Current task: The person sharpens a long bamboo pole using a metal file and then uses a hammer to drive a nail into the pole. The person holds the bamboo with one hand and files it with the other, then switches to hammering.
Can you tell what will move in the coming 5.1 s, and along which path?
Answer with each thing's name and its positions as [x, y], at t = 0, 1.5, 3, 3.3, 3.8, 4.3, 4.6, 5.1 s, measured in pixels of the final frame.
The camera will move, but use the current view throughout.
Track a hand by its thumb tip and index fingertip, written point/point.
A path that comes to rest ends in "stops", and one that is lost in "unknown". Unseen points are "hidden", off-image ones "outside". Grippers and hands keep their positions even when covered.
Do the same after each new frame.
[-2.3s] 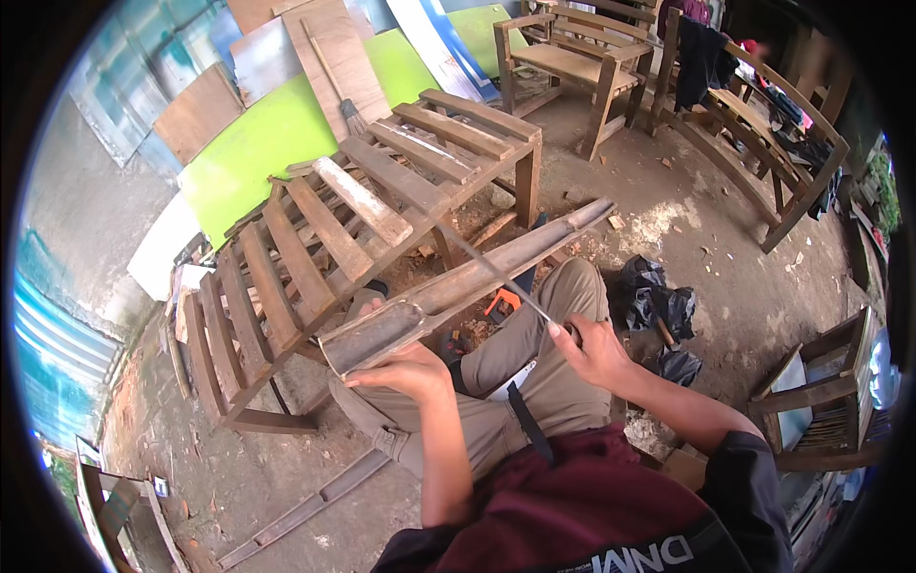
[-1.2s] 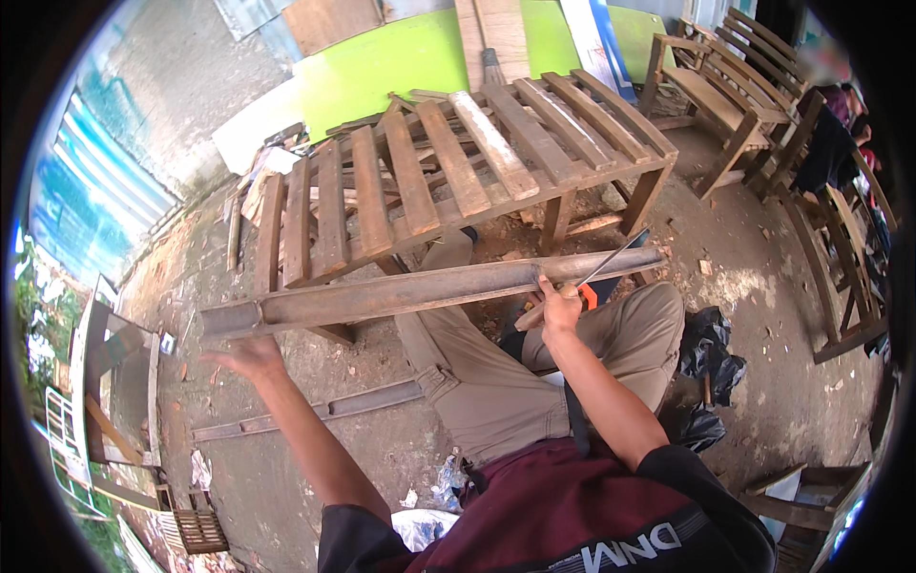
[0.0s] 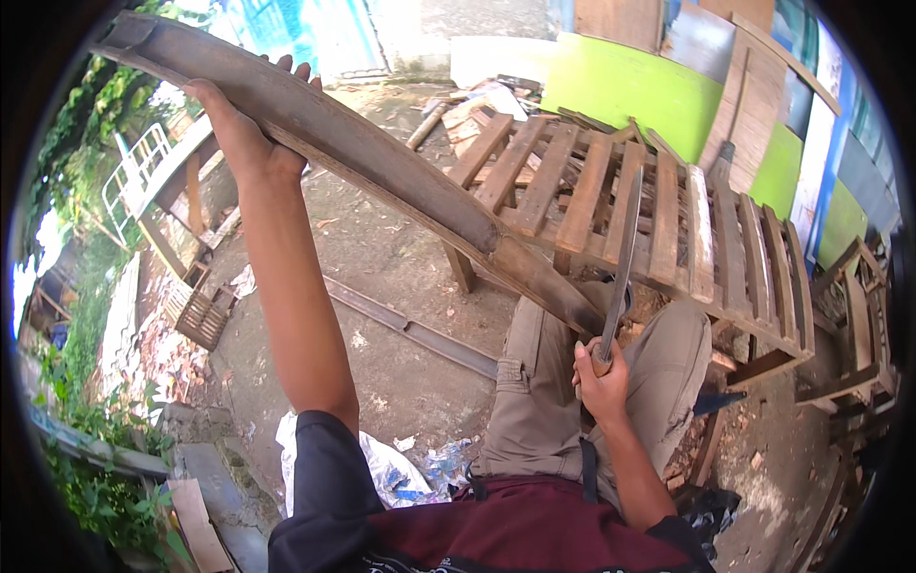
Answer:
split bamboo pole half: [375, 160] [303, 162] [409, 297] [418, 314] [433, 312] [421, 321] [393, 317] [389, 322]
machete with wooden handle: [620, 286] [511, 323] [420, 270] [447, 315] [467, 310] [466, 334] [436, 310] [390, 369]
left hand: [192, 95]/[249, 70] [338, 182]/[334, 178] [387, 299]/[373, 262] [408, 325]/[385, 327] [458, 344]/[459, 364] [426, 353]/[435, 362] [387, 362]/[403, 354] [388, 393]/[394, 360]
right hand: [578, 349]/[585, 355] [505, 368]/[512, 377] [429, 296]/[423, 304] [443, 339]/[447, 339] [466, 338]/[467, 338] [458, 354]/[459, 360] [417, 333]/[421, 335] [453, 385]/[454, 368]

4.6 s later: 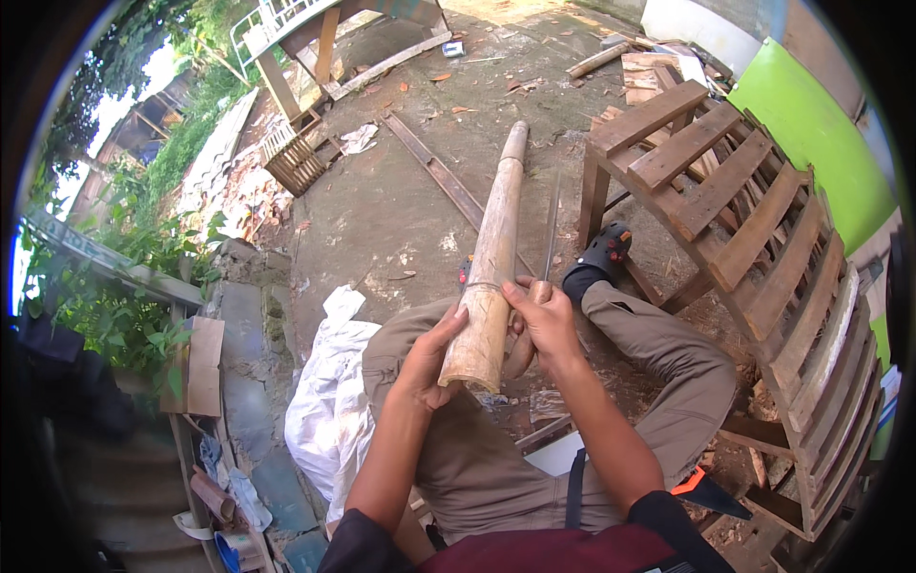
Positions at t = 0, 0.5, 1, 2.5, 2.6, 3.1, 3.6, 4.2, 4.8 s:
machete with wooden handle: [548, 265] [464, 306] [484, 291] [488, 326] [489, 322] [471, 344] [511, 284] [517, 287] [520, 277]
left hand: [463, 304]/[487, 298] [446, 342]/[473, 300] [414, 315]/[467, 297] [410, 313]/[465, 298] [411, 313]/[466, 298] [405, 315]/[463, 298] [411, 310]/[465, 298] [454, 314]/[471, 297] [450, 315]/[471, 299]
right hand: [513, 283]/[517, 282] [523, 359]/[534, 341] [532, 342]/[543, 330] [541, 338]/[551, 325] [544, 339]/[553, 327] [537, 345]/[548, 333] [547, 322]/[560, 315] [548, 333]/[560, 325] [548, 333]/[559, 328]

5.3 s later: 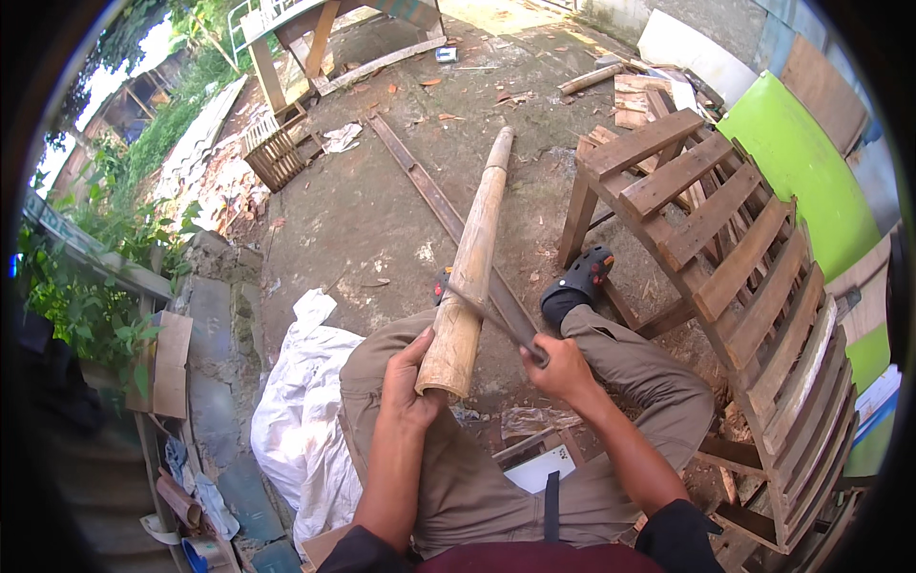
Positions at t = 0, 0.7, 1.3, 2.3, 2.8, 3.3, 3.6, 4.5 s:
split bamboo pole half: [474, 258] [471, 259] [470, 260] [472, 262] [471, 260] [473, 264] [471, 266] [437, 255]
machete with wooden handle: [498, 321] [489, 344] [477, 362] [486, 340] [505, 297] [486, 301] [475, 305] [482, 297]
left hand: [424, 329]/[446, 323] [419, 330]/[449, 322] [418, 331]/[452, 321] [430, 337]/[450, 319] [433, 340]/[451, 316] [450, 357]/[456, 320] [440, 352]/[453, 322] [365, 346]/[377, 319]
right hand: [521, 366]/[532, 360] [529, 364]/[540, 357] [525, 359]/[538, 351] [524, 363]/[537, 356] [525, 349]/[542, 349] [518, 348]/[531, 345] [511, 342]/[524, 339] [494, 325]/[491, 342]

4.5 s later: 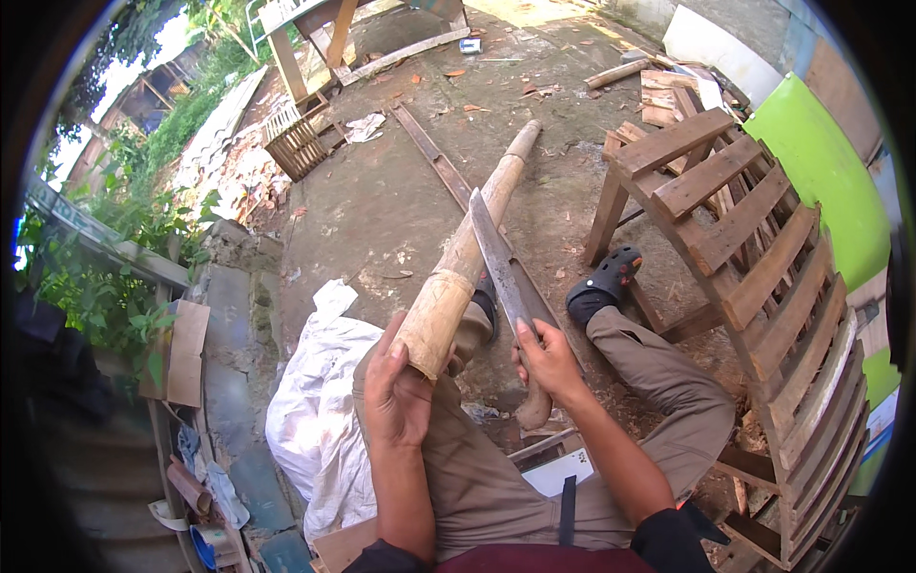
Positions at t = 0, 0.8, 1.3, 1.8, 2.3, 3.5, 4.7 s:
split bamboo pole half: [465, 251] [435, 246] [430, 244] [425, 254] [429, 257] [433, 257] [452, 250]
machete with wooden handle: [510, 294] [475, 286] [463, 287] [447, 317] [458, 316] [473, 279] [445, 294]
left hand: [388, 344]/[401, 315] [342, 336]/[376, 314] [346, 328]/[377, 312] [350, 332]/[375, 314] [373, 331]/[388, 315] [378, 333]/[389, 314] [416, 337]/[410, 321]
right hand: [521, 323]/[517, 341] [481, 324]/[490, 351] [482, 315]/[493, 342] [475, 343]/[485, 368] [481, 332]/[487, 360] [474, 299]/[475, 327] [503, 322]/[494, 299]

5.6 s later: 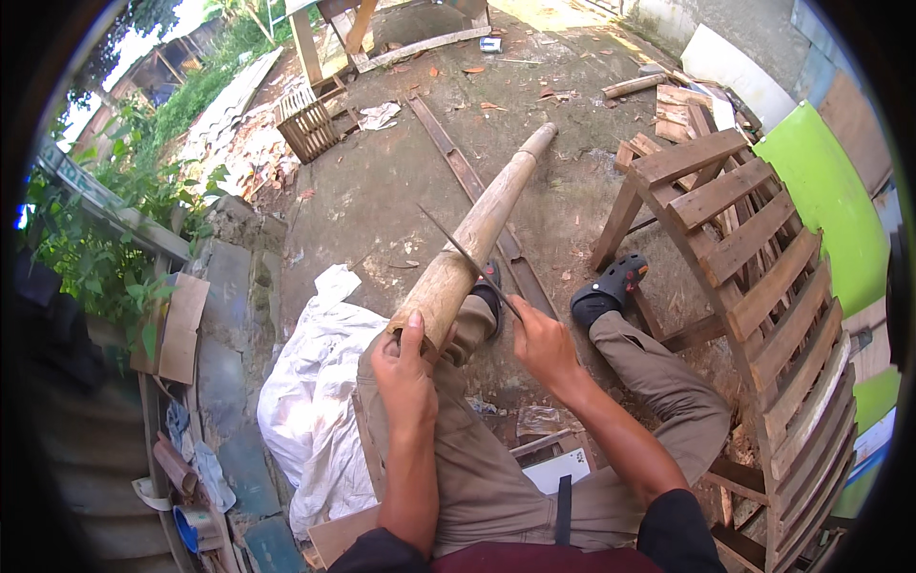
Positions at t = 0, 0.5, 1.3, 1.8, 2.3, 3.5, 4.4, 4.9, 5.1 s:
split bamboo pole half: [472, 241] [472, 239] [493, 236] [494, 234] [496, 235] [514, 237] [500, 240] [523, 239] [518, 238]
machete with wooden handle: [484, 276] [482, 263] [494, 277] [484, 296] [464, 292] [498, 267] [511, 274] [538, 264] [531, 263]
left hand: [412, 314]/[423, 308] [419, 316]/[425, 307] [464, 335]/[439, 304] [467, 333]/[443, 303] [474, 341]/[451, 305] [486, 342]/[470, 320] [473, 335]/[453, 313] [504, 331]/[484, 308] [491, 303]/[489, 304]
right hand: [516, 325]/[511, 297] [518, 321]/[512, 294] [532, 321]/[530, 298] [527, 320]/[523, 297] [530, 313]/[528, 295] [543, 302]/[539, 289] [531, 312]/[532, 304] [521, 269]/[518, 291] [515, 276]/[515, 295]

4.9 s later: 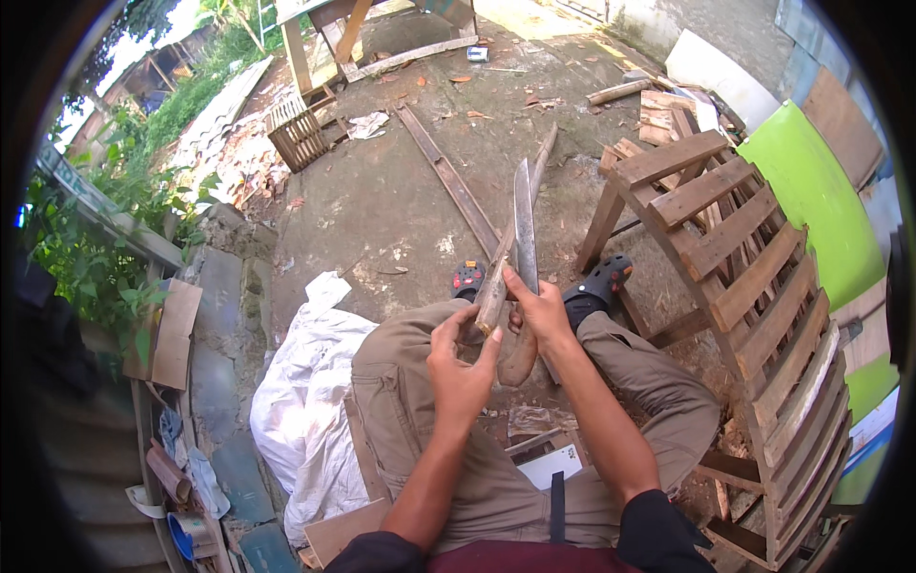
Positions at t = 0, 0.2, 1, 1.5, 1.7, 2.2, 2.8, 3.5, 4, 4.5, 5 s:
split bamboo pole half: [510, 241] [505, 240] [524, 252] [520, 248] [525, 249] [524, 251] [524, 254] [531, 253] [533, 255] [531, 256] [535, 262]
machete with wooden handle: [525, 265] [518, 264] [505, 299] [509, 284] [506, 283] [508, 282] [526, 294] [492, 320] [495, 317] [519, 288] [512, 301]
left hand: [493, 328]/[474, 307] [480, 302]/[478, 305] [517, 332]/[516, 335] [504, 333]/[509, 337] [509, 338]/[512, 342] [510, 342]/[513, 344] [512, 345]/[514, 347] [519, 357]/[521, 359] [517, 356]/[520, 361] [513, 367]/[523, 367] [520, 370]/[525, 371]
right hand: [508, 270]/[506, 291] [503, 276]/[503, 295] [544, 341]/[546, 297] [556, 317]/[568, 308] [554, 309]/[564, 298] [549, 315]/[564, 306] [540, 323]/[555, 316] [556, 325]/[568, 314] [553, 328]/[568, 319] [557, 322]/[571, 312] [556, 336]/[571, 325]

